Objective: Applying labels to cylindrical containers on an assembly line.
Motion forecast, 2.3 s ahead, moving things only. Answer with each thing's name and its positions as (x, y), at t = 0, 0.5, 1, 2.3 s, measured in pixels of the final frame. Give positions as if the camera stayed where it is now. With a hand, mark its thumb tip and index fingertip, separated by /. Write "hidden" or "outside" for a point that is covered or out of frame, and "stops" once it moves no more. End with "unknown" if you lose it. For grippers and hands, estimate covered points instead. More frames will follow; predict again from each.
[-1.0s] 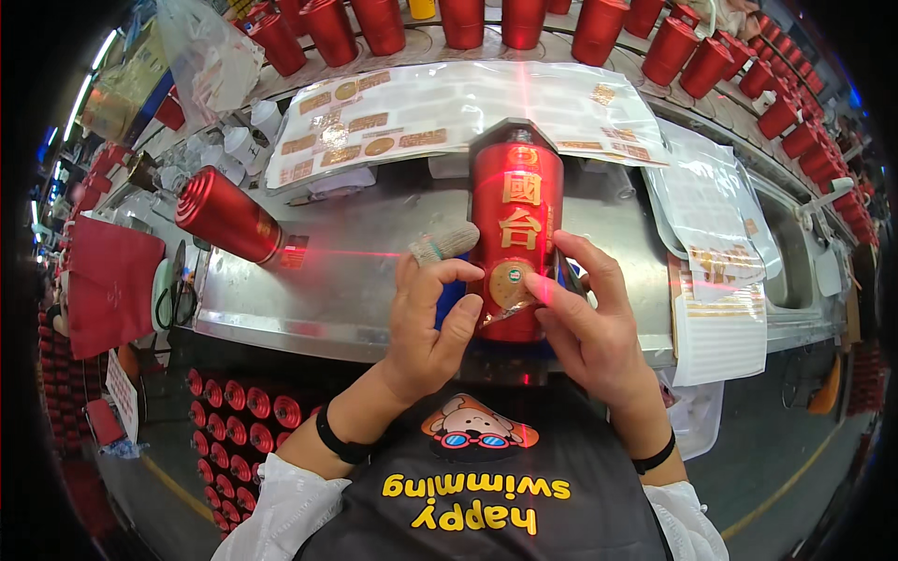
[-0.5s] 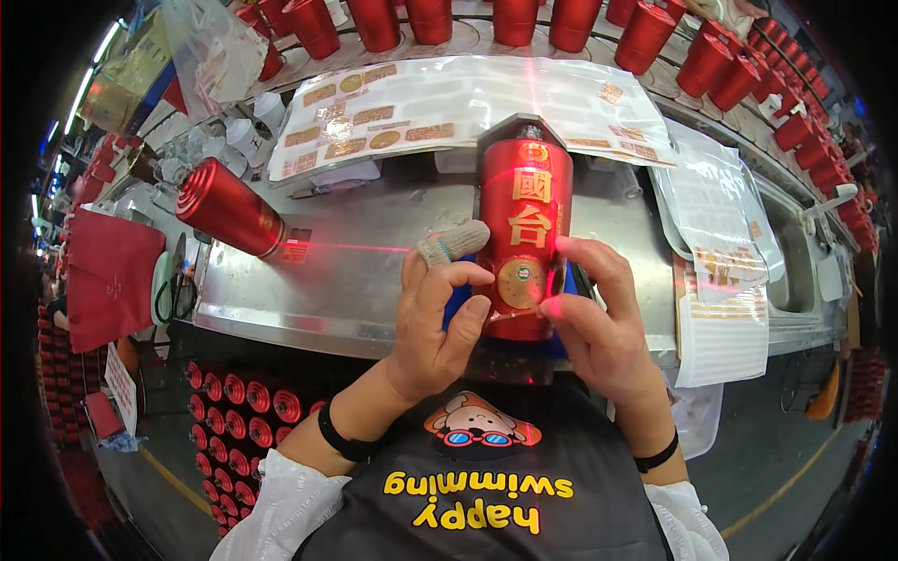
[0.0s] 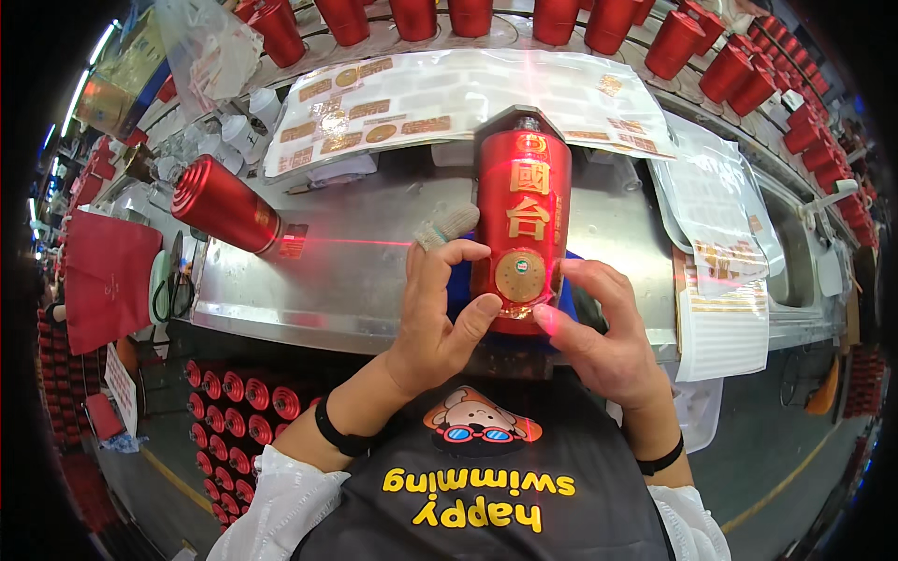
dark green scraper card: (588, 310) (588, 310) (605, 307) (574, 293)
left hand: (497, 301)/(478, 250) (496, 300)/(469, 230) (504, 320)/(476, 236) (506, 295)/(505, 276)
right hand: (558, 330)/(543, 309) (563, 338)/(547, 315) (597, 320)/(595, 285) (578, 286)/(569, 256)

